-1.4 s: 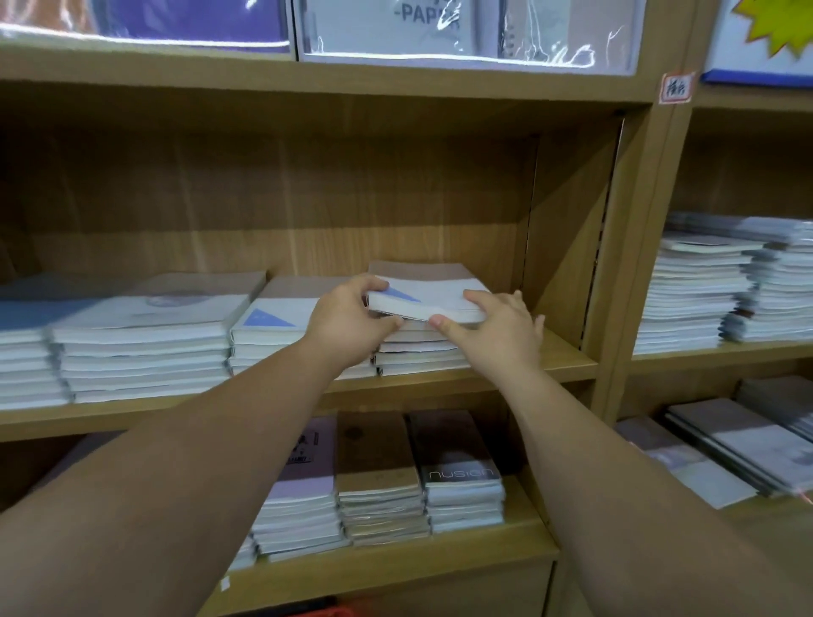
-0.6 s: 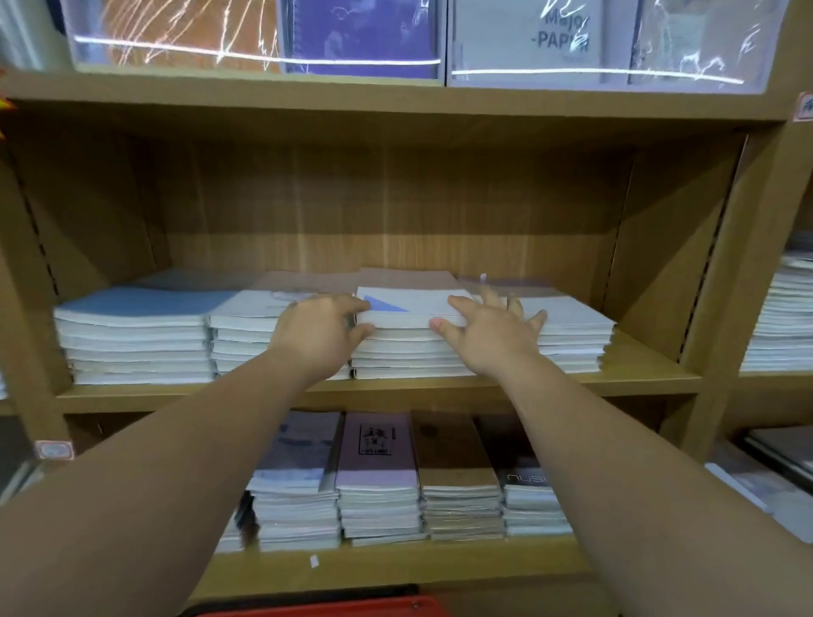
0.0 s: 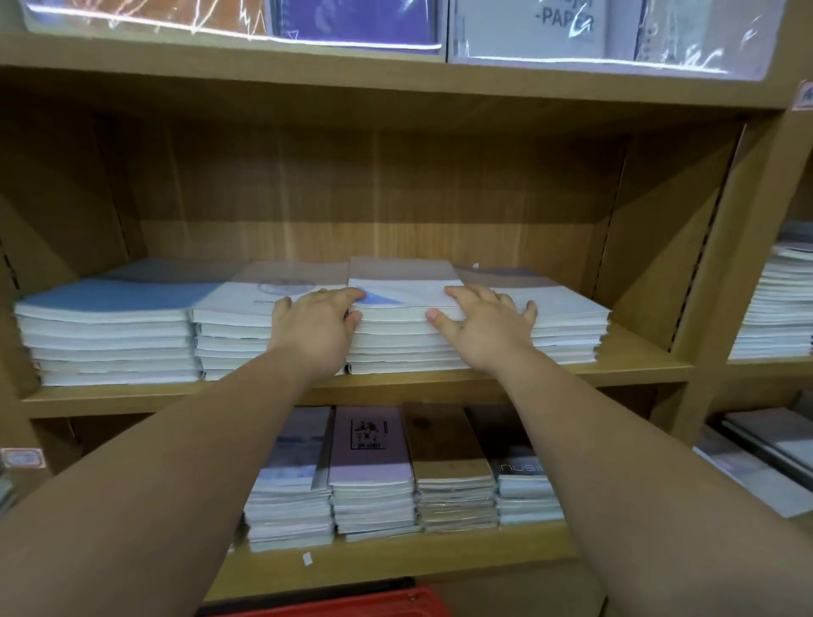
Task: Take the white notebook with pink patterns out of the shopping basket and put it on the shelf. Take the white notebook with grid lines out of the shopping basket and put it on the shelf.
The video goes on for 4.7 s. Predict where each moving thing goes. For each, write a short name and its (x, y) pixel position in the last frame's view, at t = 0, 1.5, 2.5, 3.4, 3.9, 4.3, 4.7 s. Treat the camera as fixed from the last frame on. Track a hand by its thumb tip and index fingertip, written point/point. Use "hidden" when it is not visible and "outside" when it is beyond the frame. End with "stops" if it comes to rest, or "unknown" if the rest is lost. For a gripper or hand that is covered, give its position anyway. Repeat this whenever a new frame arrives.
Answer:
left hand: (352, 304)/(359, 287) outside outside outside outside outside (194, 598)/(207, 492)
right hand: (432, 304)/(448, 286) outside outside outside outside outside (327, 586)/(357, 486)

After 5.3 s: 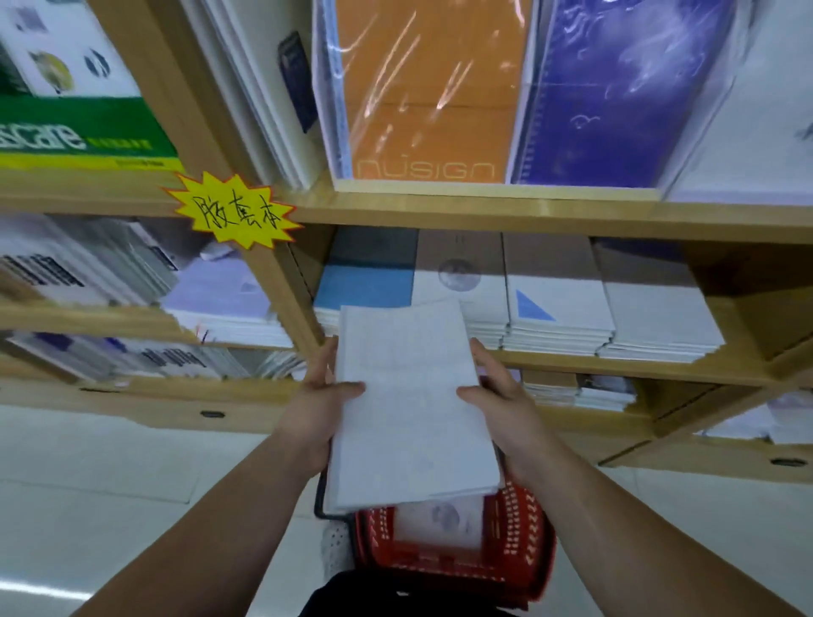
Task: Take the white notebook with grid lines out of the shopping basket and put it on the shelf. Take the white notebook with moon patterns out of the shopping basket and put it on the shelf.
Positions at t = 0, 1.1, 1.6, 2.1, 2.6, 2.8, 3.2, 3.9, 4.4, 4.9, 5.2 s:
white grid-lined notebooks: (409, 402) (374, 313) (377, 306) (374, 293) (368, 283) stops
white moon-pattern notebooks: (440, 522) (440, 522) (440, 522) (440, 522) (440, 522) (440, 522) (440, 522) (440, 522) (440, 522) (440, 522) (417, 505)
left hand: (365, 391)/(349, 337) (327, 342)/(311, 307) (322, 337)/(305, 314) (339, 329)/(304, 303) (328, 282)/(345, 271) (337, 327)/(333, 300) (358, 337)/(345, 296) (375, 483)/(362, 477) (434, 517)/(414, 522) (435, 520)/(417, 543) (439, 522)/(422, 547)
right hand: (460, 398)/(459, 345) (398, 320)/(412, 292) (398, 331)/(422, 303) (403, 307)/(419, 284) (399, 298)/(413, 282) (395, 300)/(415, 275) (402, 305)/(410, 281) (448, 465)/(445, 449) (461, 471)/(452, 463) (445, 498)/(432, 484) (443, 506)/(426, 482)

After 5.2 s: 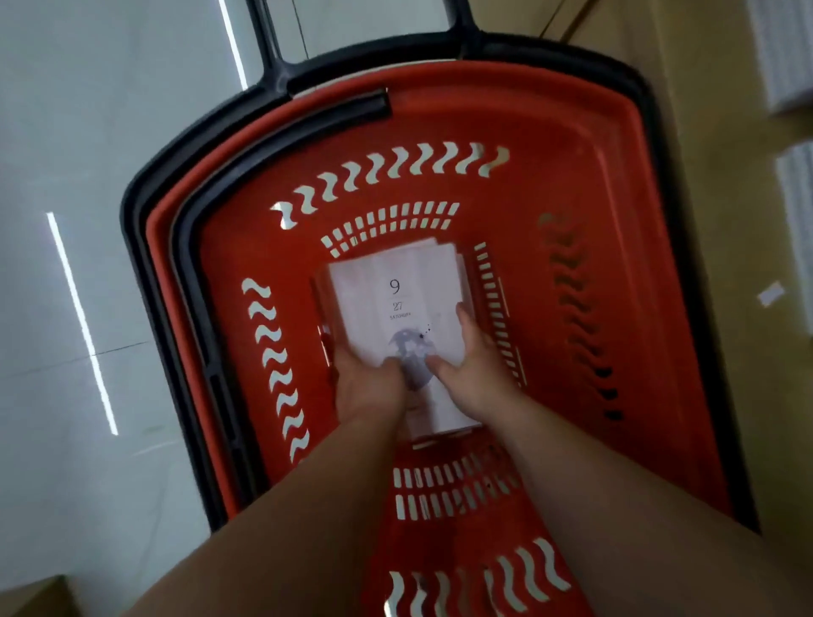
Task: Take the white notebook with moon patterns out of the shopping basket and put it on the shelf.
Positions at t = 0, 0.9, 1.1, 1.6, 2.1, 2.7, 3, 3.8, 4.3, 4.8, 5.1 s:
white moon-pattern notebooks: (404, 337) (425, 355) (426, 358) (536, 552) hidden hidden hidden hidden hidden hidden hidden
left hand: (394, 357)/(338, 334) (401, 367)/(352, 315) (409, 361)/(349, 313) (383, 480)/(330, 267) unknown
right hand: (428, 355)/(459, 302) (461, 346)/(480, 294) (466, 340)/(483, 288) (638, 459)/(753, 305) unknown

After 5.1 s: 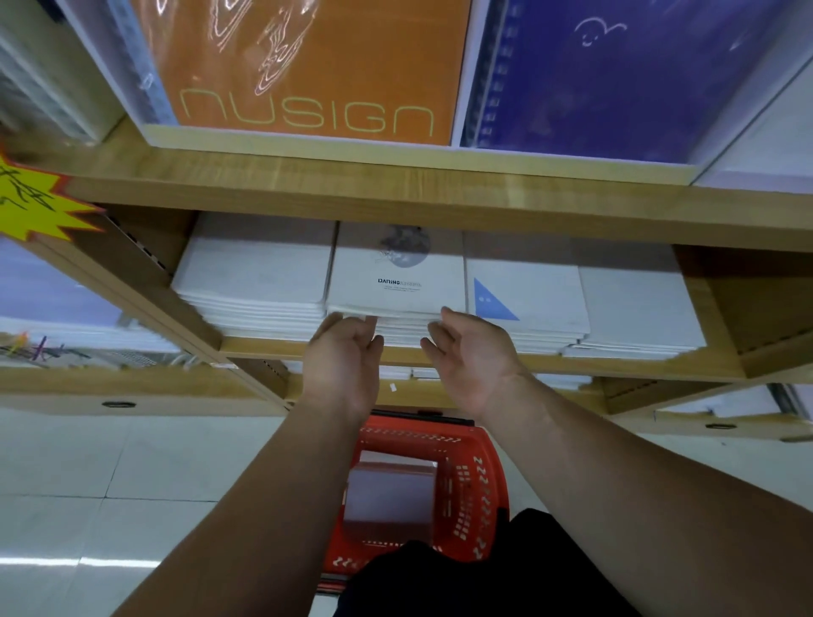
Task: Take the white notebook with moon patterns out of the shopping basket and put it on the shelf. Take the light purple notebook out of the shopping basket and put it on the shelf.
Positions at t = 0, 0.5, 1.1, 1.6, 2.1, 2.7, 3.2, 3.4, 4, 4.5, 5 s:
light purple notebook: (390, 501) (390, 501) (390, 501) (390, 501) (385, 504) (386, 497) (393, 493) (399, 495) (413, 543) (532, 508) (577, 441)
left hand: (365, 337)/(362, 315) (365, 428)/(357, 406) (381, 575)/(373, 562) (394, 520)/(381, 529) (393, 509)/(388, 533) (389, 509)/(370, 531) (386, 509)/(363, 529) (386, 515)/(359, 530) (384, 570)/(314, 573) (513, 544)/(418, 499) (543, 448)/(476, 366)
right hand: (435, 317)/(433, 317) (434, 389)/(431, 377) (413, 504)/(409, 491) (394, 481)/(387, 472) (404, 490)/(382, 472) (393, 478)/(376, 461) (384, 475)/(371, 454) (393, 476)/(380, 451) (409, 507)/(391, 444) (561, 474)/(515, 392) (617, 414)/(622, 347)

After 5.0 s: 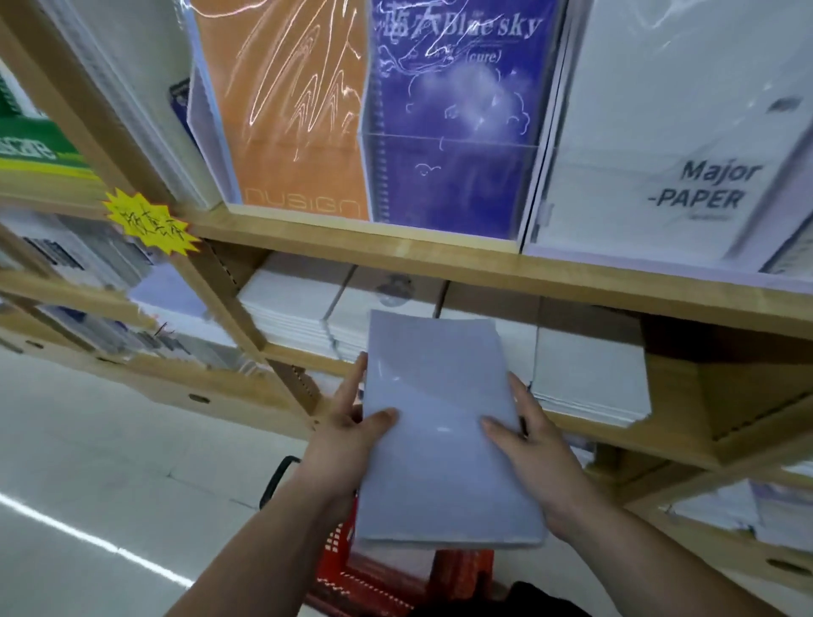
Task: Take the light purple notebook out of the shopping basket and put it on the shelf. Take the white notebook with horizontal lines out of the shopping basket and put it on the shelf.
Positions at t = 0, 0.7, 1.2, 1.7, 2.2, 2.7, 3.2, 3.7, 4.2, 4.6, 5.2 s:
light purple notebook: (445, 430) (491, 371) (479, 349) (481, 340) (483, 318) (483, 317) (579, 346) (596, 351) (591, 352) (596, 331) (596, 331)
left hand: (397, 412)/(368, 352) (450, 354)/(458, 316) (432, 376)/(425, 354) (433, 384)/(426, 351) (440, 371)/(442, 348) (440, 338)/(434, 308) (529, 389)/(526, 349) (532, 387)/(547, 353) (525, 380)/(534, 338) (389, 485)/(379, 439) (361, 534)/(336, 527)
right hand: (479, 416)/(493, 367) (528, 355)/(554, 322) (510, 344)/(530, 322) (511, 393)/(530, 368) (508, 352)/(522, 344) (513, 335)/(519, 352) (612, 379)/(626, 370) (638, 377)/(648, 372) (635, 386)/(682, 389) (497, 440)/(530, 432) (389, 509)/(390, 492)

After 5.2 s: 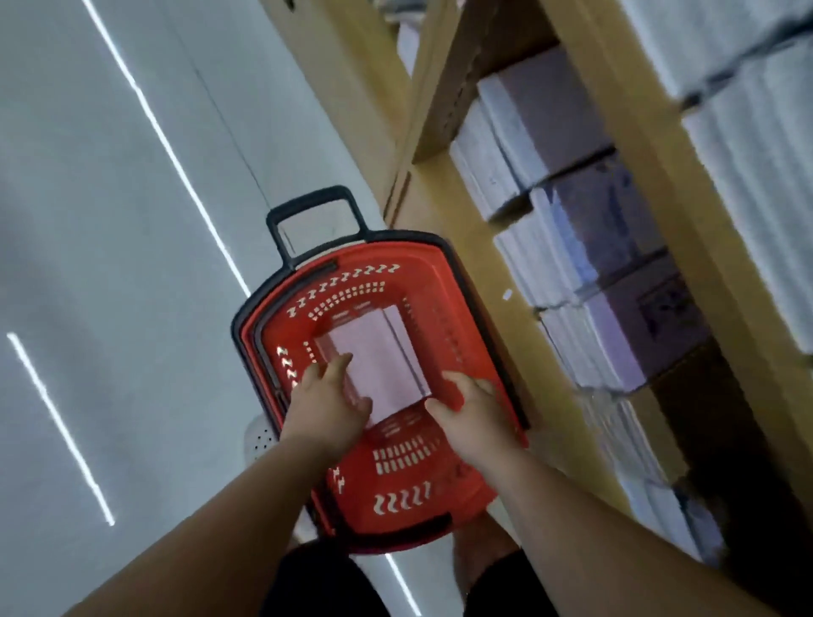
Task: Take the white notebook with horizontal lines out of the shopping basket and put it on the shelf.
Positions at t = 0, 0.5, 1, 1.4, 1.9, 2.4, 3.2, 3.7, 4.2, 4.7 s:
white horizontal-lined notebooks: (375, 363) (375, 363) (373, 364) (378, 359) (399, 391) (425, 488) hidden hidden outside outside
left hand: (372, 393)/(346, 347) (368, 382)/(345, 377) (364, 370)/(335, 370) (364, 367)/(340, 358) (371, 385)/(346, 359) (365, 505)/(319, 404) unknown
right hand: (430, 399)/(442, 372) (392, 365)/(399, 352) (394, 362)/(406, 337) (394, 351)/(411, 328) (402, 381)/(427, 358) (466, 486)/(477, 397) unknown

